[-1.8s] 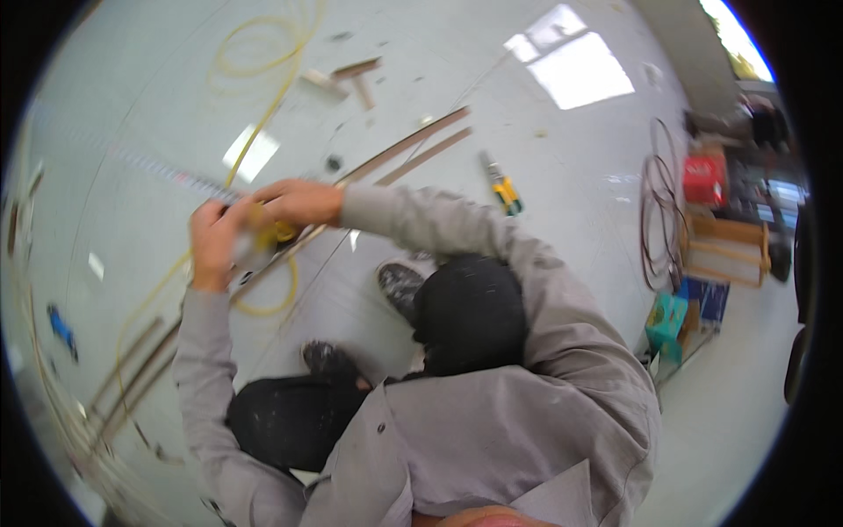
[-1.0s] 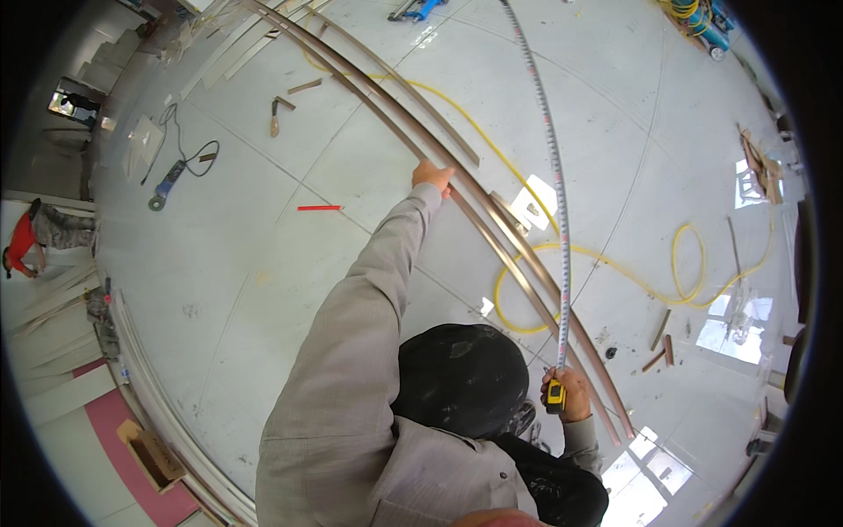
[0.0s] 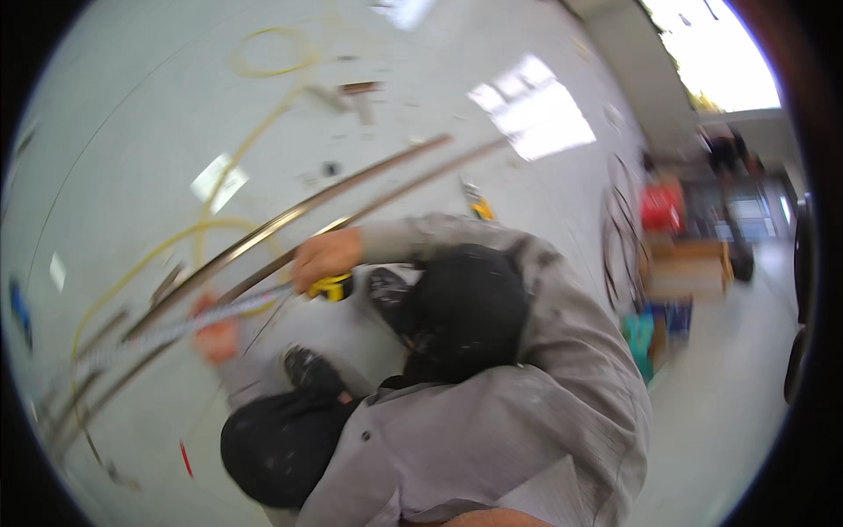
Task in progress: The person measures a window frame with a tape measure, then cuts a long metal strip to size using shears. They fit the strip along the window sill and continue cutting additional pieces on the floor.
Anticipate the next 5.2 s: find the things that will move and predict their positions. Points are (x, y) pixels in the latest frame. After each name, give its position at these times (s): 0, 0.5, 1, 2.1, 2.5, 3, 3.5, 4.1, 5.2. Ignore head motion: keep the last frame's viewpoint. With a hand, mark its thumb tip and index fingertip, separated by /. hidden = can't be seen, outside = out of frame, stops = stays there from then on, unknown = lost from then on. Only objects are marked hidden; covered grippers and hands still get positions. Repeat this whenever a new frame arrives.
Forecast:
yellow and black tape measure: (332, 286) (350, 281) (361, 233) (276, 305) (274, 308) (282, 304) (395, 251) (397, 241) (389, 256)
long bronze metal strip: (257, 278) (273, 282) (234, 342) (240, 330) (241, 326) (233, 331) (250, 325) (252, 317) (185, 376)
left hand: (194, 317)/(199, 303) (166, 342)/(167, 332) (218, 335)/(217, 322) (234, 316)/(233, 306) (236, 315)/(235, 305) (228, 320)/(224, 310) (167, 390)/(160, 376) (158, 391)/(155, 381) (129, 416)/(133, 418)
right hand: (306, 288)/(314, 293) (318, 289)/(329, 296) (326, 232)/(341, 243) (274, 312)/(291, 313) (270, 314)/(289, 315) (277, 311)/(293, 308) (385, 241)/(377, 224) (388, 230)/(386, 228) (373, 229)/(383, 231)

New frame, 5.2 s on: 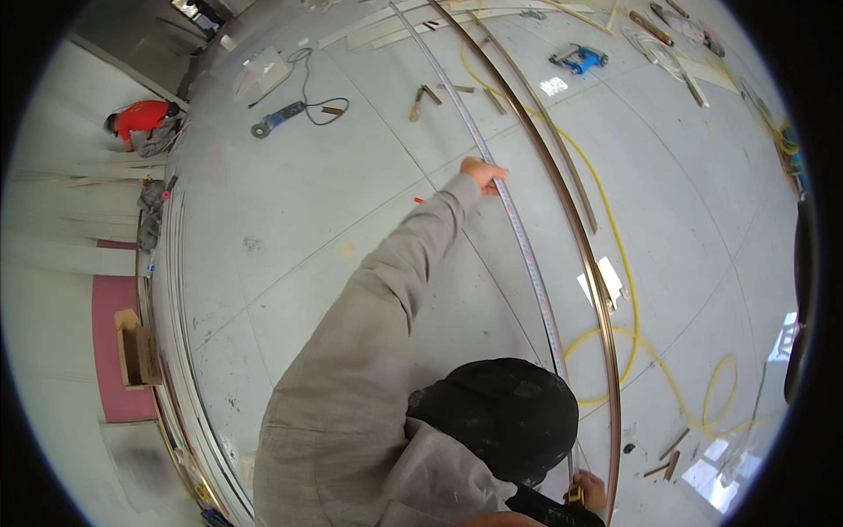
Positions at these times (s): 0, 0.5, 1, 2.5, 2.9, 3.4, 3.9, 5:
yellow and black tape measure: (576, 497) (575, 419) (578, 471) (575, 448) (577, 454) (590, 440) (552, 377) (515, 321)
long bronze metal strip: (529, 263) (537, 294) (538, 310) (554, 326) (535, 289) (535, 278) (525, 272) (521, 265)
left hand: (506, 171)/(501, 172) (541, 271)/(538, 272) (478, 162)/(474, 165) (539, 272)/(536, 270) (526, 264)/(520, 266) (527, 275)/(539, 279) (543, 297)/(539, 301) (529, 295)/(530, 294)
right hand: (578, 474)/(571, 480) (570, 394)/(561, 403) (576, 454)/(576, 452) (583, 424)/(585, 417) (589, 433)/(587, 433) (590, 415)/(582, 420) (540, 358)/(537, 370) (520, 290)/(512, 303)

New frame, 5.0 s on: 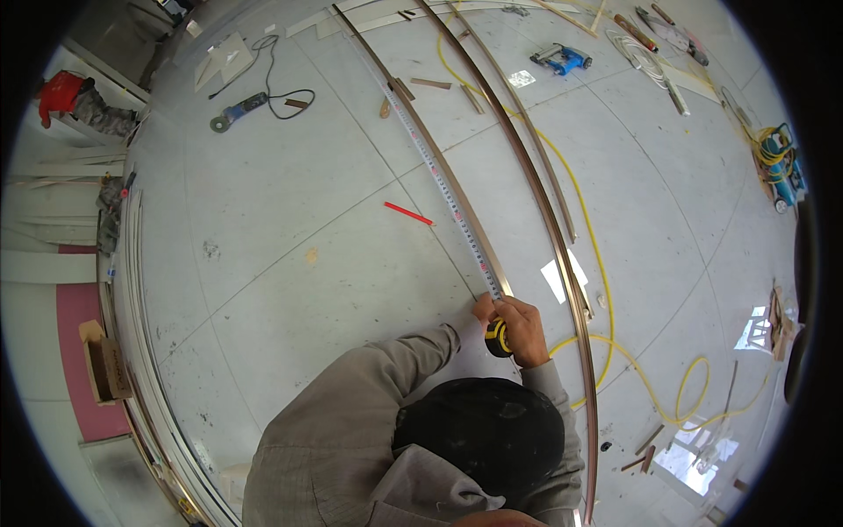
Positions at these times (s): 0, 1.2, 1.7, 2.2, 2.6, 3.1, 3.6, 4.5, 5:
yellow and black tape measure: (498, 339) (509, 347) (514, 356) stops
long bronze metal strip: (495, 270) (500, 276) (504, 282) (504, 283) (503, 283) (501, 284) (501, 284) (506, 286) (503, 294)
right hand: (503, 307)/(494, 321) (514, 311)/(504, 322) (521, 318)/(510, 329) (522, 321)/(510, 329) (522, 320)/(511, 329) (524, 320)/(511, 328) (522, 320)/(511, 330) (520, 324)/(510, 331) (522, 328)/(512, 340)

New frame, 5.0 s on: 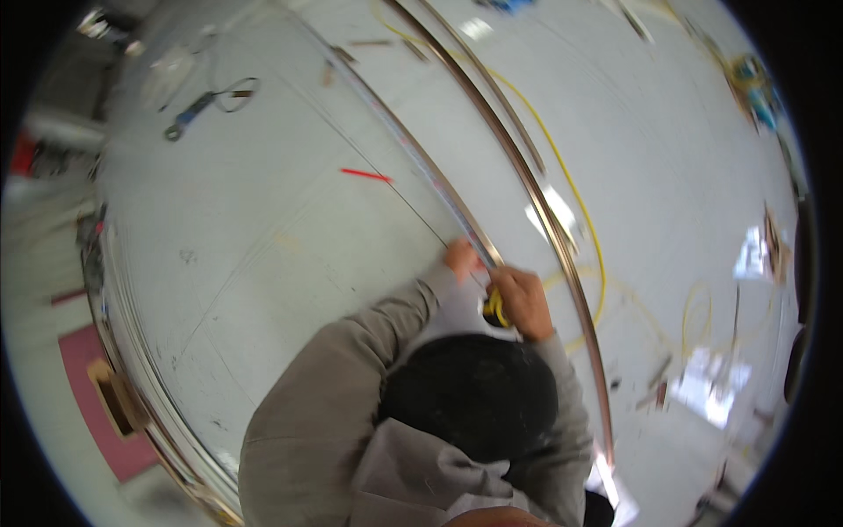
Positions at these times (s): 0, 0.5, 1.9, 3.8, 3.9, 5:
yellow and black tape measure: (497, 308) (549, 397) (553, 409) hidden hidden (498, 391)
long bronze metal strip: (479, 240) (500, 260) (514, 278) (509, 259) (509, 258) (548, 296)
left hand: (483, 241)/(483, 246) (476, 231)/(480, 229) (549, 324)/(551, 315) (556, 348)/(550, 344) (558, 349)/(553, 345) (567, 347)/(565, 344)
right hand: (497, 272)/(491, 287) (555, 372)/(554, 375) (561, 387)/(561, 389) (488, 361)/(488, 361) (485, 357)/(486, 357) (534, 493)/(540, 486)

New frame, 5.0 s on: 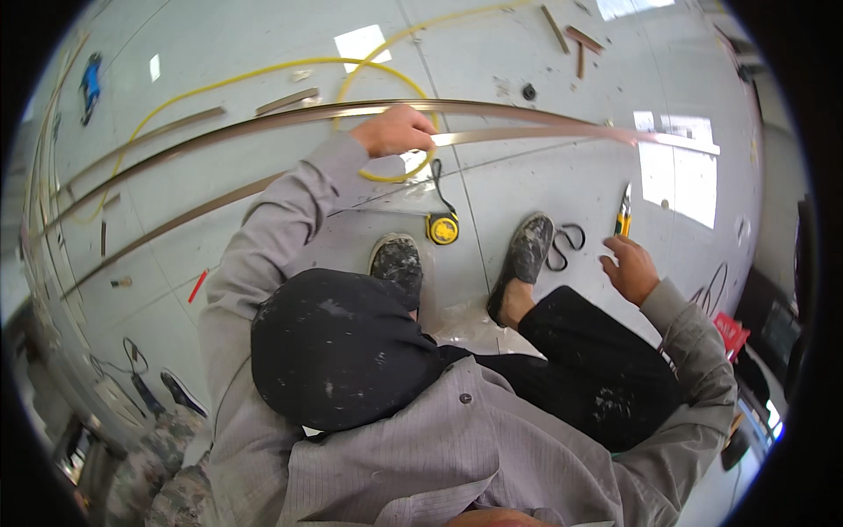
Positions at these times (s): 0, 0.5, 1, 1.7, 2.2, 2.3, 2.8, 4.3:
long bronze metal strip: (356, 150) (401, 123) (460, 114) (483, 138) (487, 144) (486, 143) (486, 145) (474, 181)
black-handled metal shears: (562, 245) (557, 238) (565, 238) (552, 213) (550, 208) (550, 208) (546, 207) (529, 224)
left hand: (431, 148)/(431, 145) (453, 130)/(452, 129) (524, 127)/(522, 129) (535, 149)/(533, 152) (536, 155)/(534, 161) (535, 154)/(534, 160) (534, 154)/(533, 157) (519, 188)/(510, 187)
right hand: (599, 262)/(598, 249) (557, 256)/(561, 237) (549, 248)/(550, 246) (539, 211)/(531, 231) (535, 202)/(532, 227) (536, 200)/(532, 227) (535, 201)/(528, 230) (515, 226)/(514, 241)

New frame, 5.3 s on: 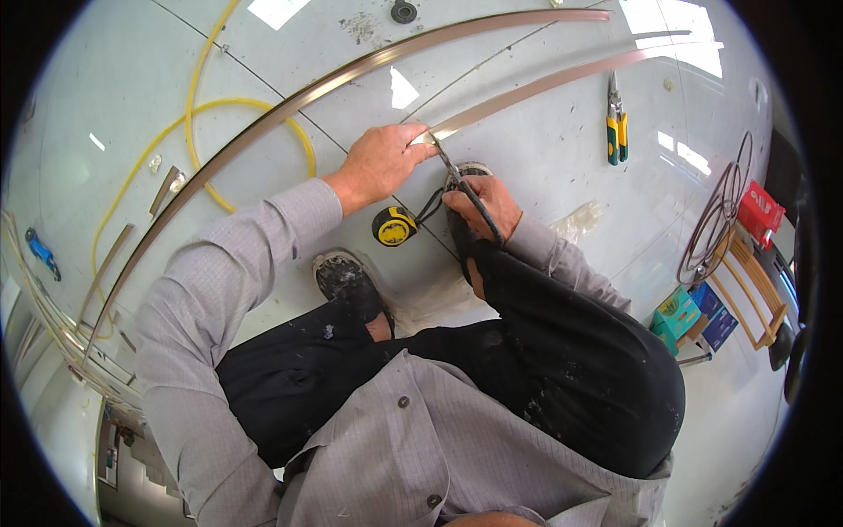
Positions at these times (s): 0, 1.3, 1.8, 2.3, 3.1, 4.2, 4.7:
long bronze metal strip: (375, 161) (366, 162) (359, 191) (348, 215) (314, 164) (334, 181) (336, 175)
black-handled metal shears: (466, 188) (459, 185) (589, 124) (638, 123) (529, 192) (465, 198) (467, 187)
left hand: (434, 147)/(426, 144) (416, 147)/(415, 126) (400, 171)/(408, 173) (401, 199)/(407, 199) (388, 135)/(383, 142) (408, 143)/(410, 148) (409, 139)/(410, 146)
right hand: (449, 199)/(457, 211) (437, 191)/(450, 209) (564, 105)/(551, 114) (611, 88)/(602, 82) (503, 208)/(494, 204) (420, 228)/(443, 220) (427, 203)/(448, 216)

